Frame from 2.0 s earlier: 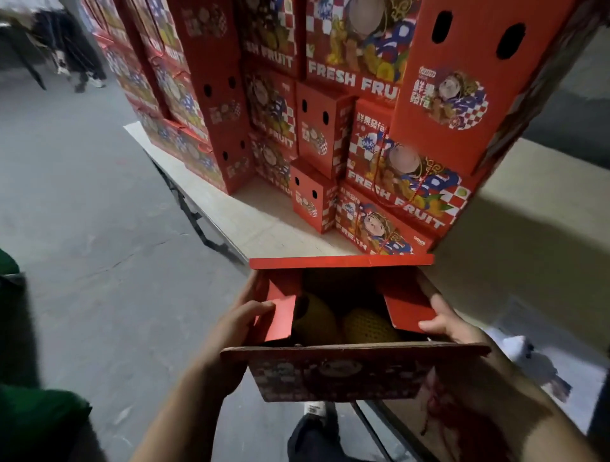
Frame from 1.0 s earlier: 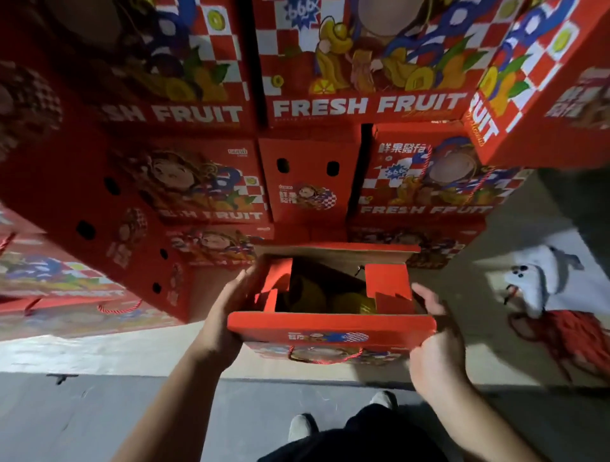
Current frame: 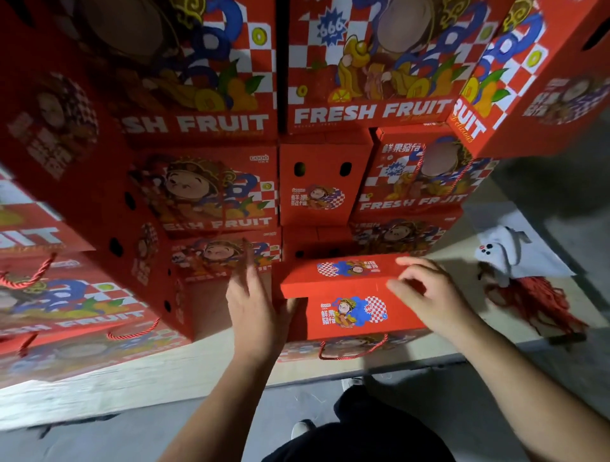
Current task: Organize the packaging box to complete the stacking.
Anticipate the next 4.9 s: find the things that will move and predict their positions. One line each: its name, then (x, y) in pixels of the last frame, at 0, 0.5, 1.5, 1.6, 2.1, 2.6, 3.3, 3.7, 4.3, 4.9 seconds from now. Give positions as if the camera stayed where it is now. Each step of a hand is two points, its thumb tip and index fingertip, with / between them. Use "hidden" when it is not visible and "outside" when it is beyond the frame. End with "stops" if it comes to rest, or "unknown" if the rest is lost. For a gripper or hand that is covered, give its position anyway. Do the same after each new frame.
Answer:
red fruit gift box with rope handles: (349, 307) (349, 305) (357, 311) (358, 312) (358, 311) (360, 313) (352, 308) (353, 311) (353, 308) (356, 314)
left hand: (299, 296)/(251, 255) (328, 289)/(318, 252) (335, 283)/(307, 260) (335, 291)/(313, 259) (326, 278)/(313, 257) (325, 286)/(307, 263) (361, 354)/(321, 309) (362, 350)/(332, 267) (361, 346)/(332, 280) (358, 364)/(318, 315)
right hand: (389, 284)/(397, 287) (366, 284)/(363, 247) (366, 353)/(366, 291) (373, 355)/(371, 291) (363, 359)/(375, 297) (374, 354)/(385, 300) (379, 348)/(367, 292) (371, 331)/(353, 263) (379, 328)/(345, 268) (367, 356)/(366, 299)

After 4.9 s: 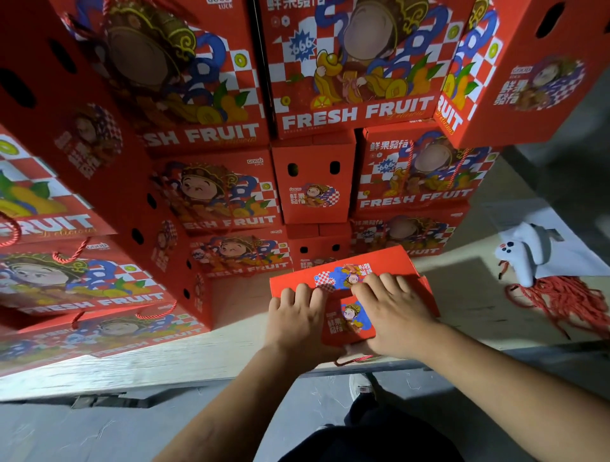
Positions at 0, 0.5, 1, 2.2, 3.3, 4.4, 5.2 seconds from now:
red fruit gift box with rope handles: (351, 303) (352, 304) (360, 313) (369, 304) (370, 294) (364, 300) (354, 300)
left hand: (350, 350)/(314, 304) (334, 272)/(329, 250) (334, 304)/(301, 323) (334, 334)/(312, 274) (346, 325)/(310, 287) (355, 335)/(323, 287) (350, 334)/(315, 285)
right hand: (361, 344)/(362, 289) (336, 339)/(345, 268) (379, 324)/(402, 269) (354, 281)/(357, 252) (403, 357)/(395, 283) (395, 367)/(399, 302) (380, 341)/(378, 290)

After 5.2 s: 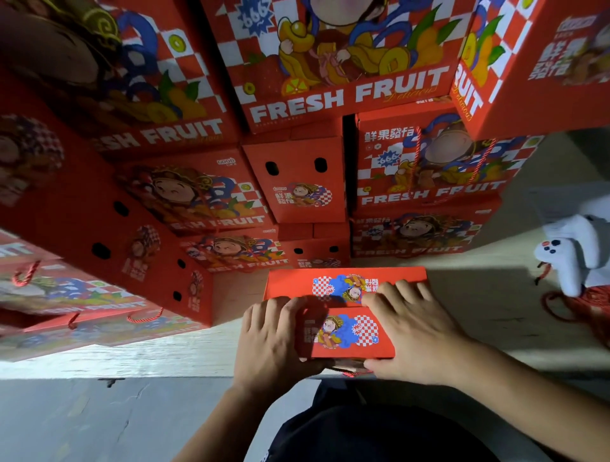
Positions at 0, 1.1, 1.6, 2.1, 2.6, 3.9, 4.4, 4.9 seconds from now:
red fruit gift box with rope handles: (345, 317) (347, 309) (353, 303) (361, 307) (361, 310) (359, 303) (357, 303) (362, 302)
left hand: (337, 356)/(302, 298) (338, 297)/(350, 257) (347, 300)/(338, 253) (349, 301)/(350, 260) (334, 326)/(357, 253) (342, 294)/(346, 254) (298, 288)/(276, 283) (265, 273)/(293, 283)
right hand: (369, 368)/(374, 306) (396, 345)/(384, 269) (403, 340)/(395, 281) (396, 340)/(395, 277) (409, 345)/(396, 285) (384, 326)/(392, 277) (370, 308)/(379, 269) (408, 253)/(425, 270)

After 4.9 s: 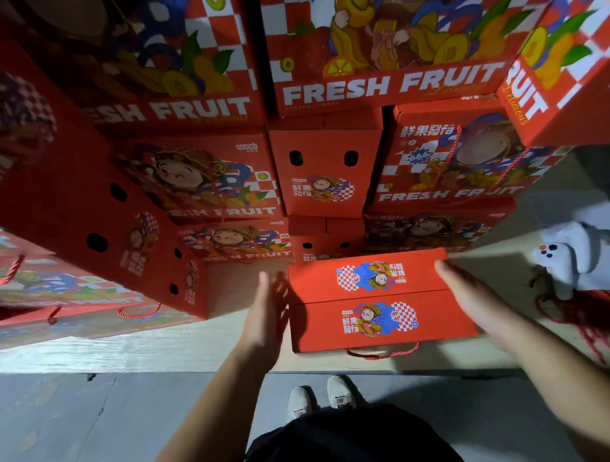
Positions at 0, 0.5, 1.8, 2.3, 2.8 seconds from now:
red fruit gift box with rope handles: (376, 303) (323, 283) (314, 294) (283, 306) (279, 304)
left hand: (275, 270)/(301, 279) (268, 245)/(261, 245) (308, 246)/(296, 253) (311, 181)/(306, 224) (287, 197)/(285, 218)
right hand: (430, 255)/(435, 271) (371, 246)/(390, 241) (321, 321)/(312, 331) unknown

